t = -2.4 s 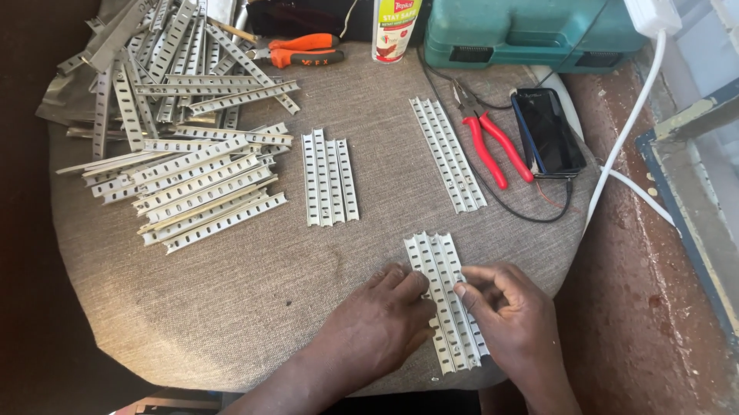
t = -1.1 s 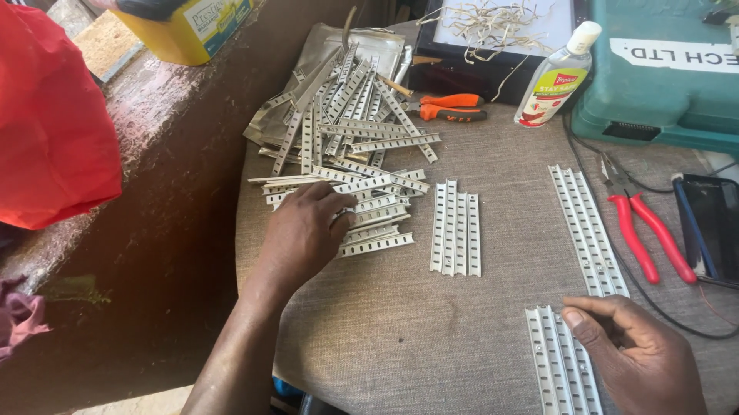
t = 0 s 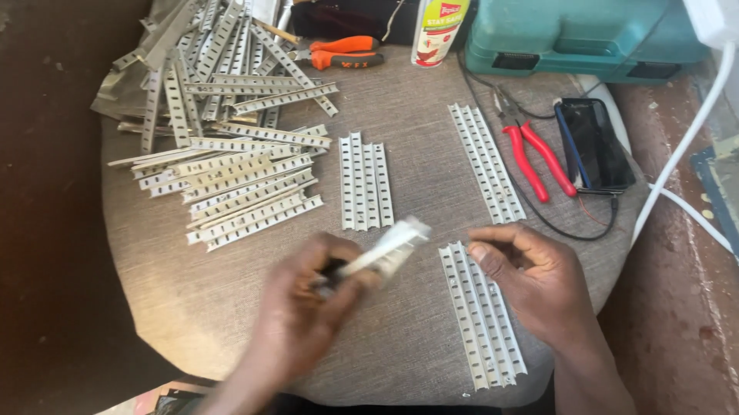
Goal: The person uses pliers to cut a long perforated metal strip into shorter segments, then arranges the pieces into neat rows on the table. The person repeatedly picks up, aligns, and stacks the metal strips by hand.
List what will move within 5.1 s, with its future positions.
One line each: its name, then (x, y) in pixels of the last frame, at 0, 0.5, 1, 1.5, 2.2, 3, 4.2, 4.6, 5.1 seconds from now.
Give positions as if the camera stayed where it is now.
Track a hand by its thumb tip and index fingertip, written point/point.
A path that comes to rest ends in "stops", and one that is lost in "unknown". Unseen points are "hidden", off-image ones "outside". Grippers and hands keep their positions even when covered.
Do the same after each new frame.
perforated metal strip: (375, 254) (393, 255) (391, 272) (380, 264) (377, 270) (374, 277) stops
perforated metal strip: (390, 261) (416, 325) (408, 294) (412, 292) (411, 290) stops
perforated metal strip: (395, 252) (420, 299) (405, 285) (408, 285) (405, 279) (419, 255) (404, 199) (505, 264) (515, 278)
left hand: (362, 277)/(360, 271) (395, 284)/(399, 282) (367, 294)/(384, 260) (395, 318)/(379, 306) (366, 293)/(375, 288) (358, 288)/(369, 285) (352, 292)/(363, 286) (353, 291)/(365, 285) (496, 395)/(496, 370)
right hand: (471, 256)/(465, 240) (421, 283)/(417, 273) (403, 297)/(408, 271) (418, 302)/(411, 279) (415, 313)/(413, 292) (415, 263)/(425, 239) (410, 189)/(410, 187) (505, 254)/(513, 252) (505, 260)/(510, 257)

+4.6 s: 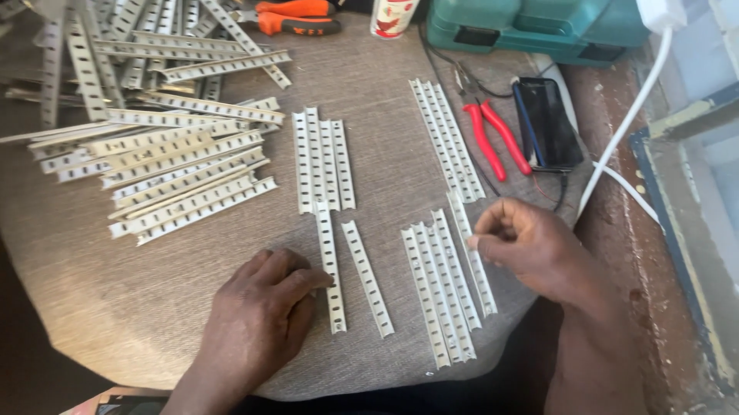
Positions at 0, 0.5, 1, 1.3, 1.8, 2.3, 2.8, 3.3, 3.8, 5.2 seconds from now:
perforated metal strip: (330, 267) (330, 267) (330, 267) (330, 267) (330, 267) (330, 267) (330, 267) (330, 267) (355, 279) (438, 309)
perforated metal strip: (368, 279) (368, 279) (368, 279) (368, 279) (368, 279) (368, 279) (368, 279) (368, 279) (394, 290) (411, 189)
perforated metal strip: (472, 254) (485, 267) (509, 282) (514, 282) (519, 285) (518, 284) (511, 305) stops
row of perforated metal strips: (440, 290) (440, 290) (449, 281) (451, 279) (453, 277) (457, 275) (473, 305) stops
left hand: (315, 289)/(328, 282) (465, 388)/(466, 363) (487, 365)/(473, 358) (493, 384)/(481, 352) (493, 353)/(481, 349) (495, 351)/(478, 355) (364, 278)/(362, 255) (347, 292)/(345, 285) (343, 296)/(350, 294) (432, 323)/(437, 318)
right hand: (470, 241)/(478, 239) (470, 247)/(475, 243) (473, 227)/(451, 209) (470, 234)/(453, 216) (471, 233)/(453, 217) (474, 235)/(453, 217) (490, 220)/(473, 214) (417, 274)/(428, 280) (396, 294)/(413, 307) (409, 179)/(424, 203)

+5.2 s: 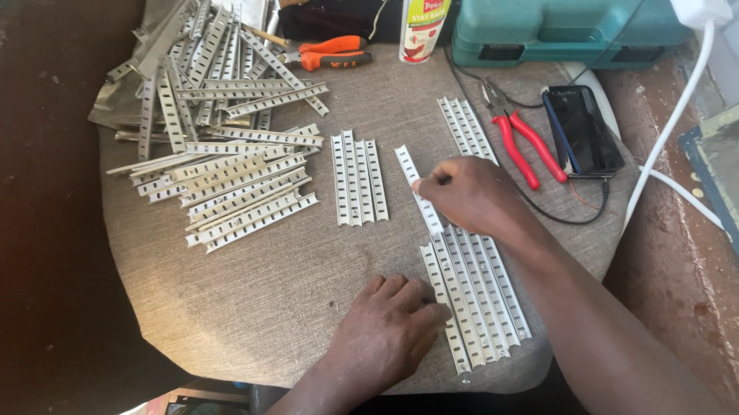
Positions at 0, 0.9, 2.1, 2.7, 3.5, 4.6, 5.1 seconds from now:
perforated metal strip: (446, 308) (432, 321) stops
perforated metal strip: (419, 193) (384, 187) (368, 195) stops
perforated metal strip: hidden hidden hidden hidden (219, 224) (270, 318) (362, 205)
left hand: (438, 321)/(444, 316) (447, 324)/(443, 320) (380, 275)/(369, 256) (383, 277)/(372, 259) (241, 236)/(245, 225) (336, 285)/(352, 257) (353, 300)/(362, 280)
right hand: (413, 182)/(430, 205) (395, 207)/(400, 214) (352, 128)/(341, 131) (351, 133)/(342, 141) (414, 192)/(404, 178) (347, 269)/(346, 223) (404, 177)/(407, 144)

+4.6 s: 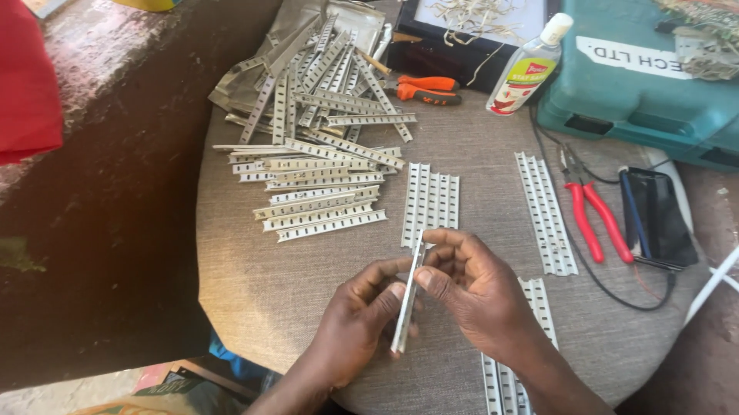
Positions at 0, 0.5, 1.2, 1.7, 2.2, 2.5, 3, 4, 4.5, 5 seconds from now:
perforated metal strip: (409, 293) (484, 222) (463, 218) (455, 221) (476, 202) stops
perforated metal strip: hidden hidden hidden (325, 216) (331, 217) (360, 217) (428, 237) (459, 281) (463, 321) (477, 325)
left hand: (404, 290)/(421, 270) (420, 309)/(428, 293) (401, 294)/(405, 283) (317, 236)/(314, 235) (318, 237)/(316, 236) (341, 234)/(343, 226) (395, 256)/(399, 244) (438, 322)/(437, 316) (431, 322)/(433, 308) (447, 333)/(459, 334)
right hand: (419, 279)/(423, 237) (482, 209)/(488, 180) (458, 206)/(463, 199) (468, 199)/(472, 203) (472, 195)/(475, 196) (457, 209)/(452, 200) (446, 215)/(445, 206) (455, 241)/(442, 228) (445, 268)/(449, 268) (476, 191)/(476, 196)

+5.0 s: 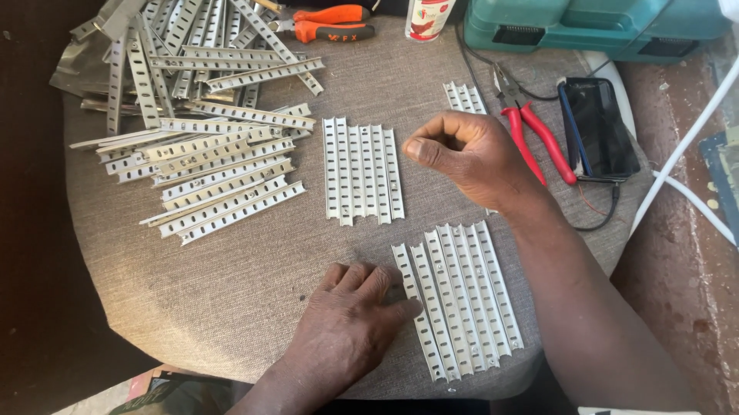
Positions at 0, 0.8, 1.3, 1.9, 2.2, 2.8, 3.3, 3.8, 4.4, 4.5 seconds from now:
perforated metal strip: hidden hidden (249, 182) (243, 181) (265, 161) (362, 221) (356, 201) (340, 202) (329, 211) (345, 208)
perforated metal strip: hidden hidden (245, 177) (237, 176) (259, 163) (361, 222) (354, 204) (351, 214) (436, 211) (430, 219)
left hand: (402, 311)/(415, 308) (409, 314)/(406, 300) (235, 215)/(226, 203) (221, 198)/(223, 200) (258, 210)/(264, 210) (381, 258)/(364, 235) (356, 237)/(350, 227) (337, 228)/(351, 216) (321, 226)/(339, 231) (329, 229)/(344, 239)
right hand: (408, 147)/(411, 152) (414, 142)/(418, 147) (414, 150)/(415, 151) (410, 158)/(412, 160) (403, 168)/(400, 163) (378, 185)/(362, 176) (380, 183)/(366, 147) (383, 175)/(374, 142) (420, 148)/(409, 137) (412, 155)/(403, 144)

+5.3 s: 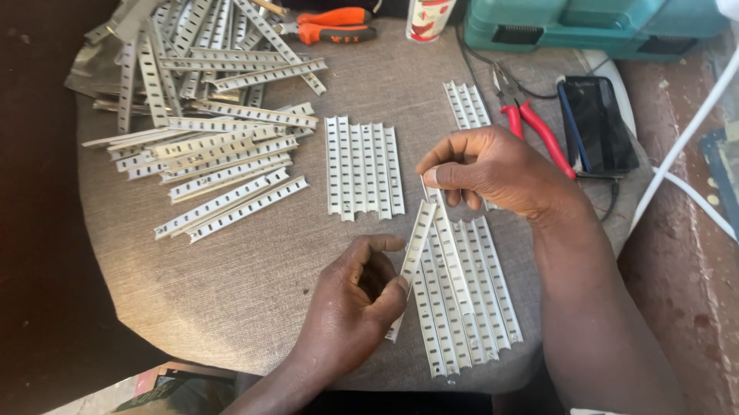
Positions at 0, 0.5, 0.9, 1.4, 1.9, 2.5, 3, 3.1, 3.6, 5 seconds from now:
perforated metal strip: (411, 267) (429, 285) (427, 277) (440, 307) stops
perforated metal strip: (449, 246) (449, 282) (449, 285) (451, 280) (450, 311) stops
perforated metal strip: (248, 210) (248, 210) (248, 210) (248, 210) (248, 210) (265, 208) (262, 199) (251, 200) (379, 200) (444, 268)
perforated metal strip: (222, 203) (222, 203) (222, 203) (222, 203) (222, 203) (246, 210) (250, 200) (240, 203) (365, 220) (299, 226)
left hand: (406, 281)/(407, 249) (417, 307)/(414, 289) (415, 305)/(419, 297) (414, 286)/(422, 274) (410, 296)/(430, 285) (265, 226)/(250, 209) (250, 225)/(245, 205) (244, 226)/(236, 200) (379, 214)/(368, 182) (299, 192)/(312, 186)
right hand: (425, 179)/(420, 178) (436, 214)/(432, 217) (433, 225)/(430, 229) (443, 224)/(443, 225) (448, 221)/(437, 222) (431, 198)/(422, 192) (427, 134)/(420, 127) (436, 128)/(431, 118) (386, 172)/(382, 169) (445, 244)/(442, 178)

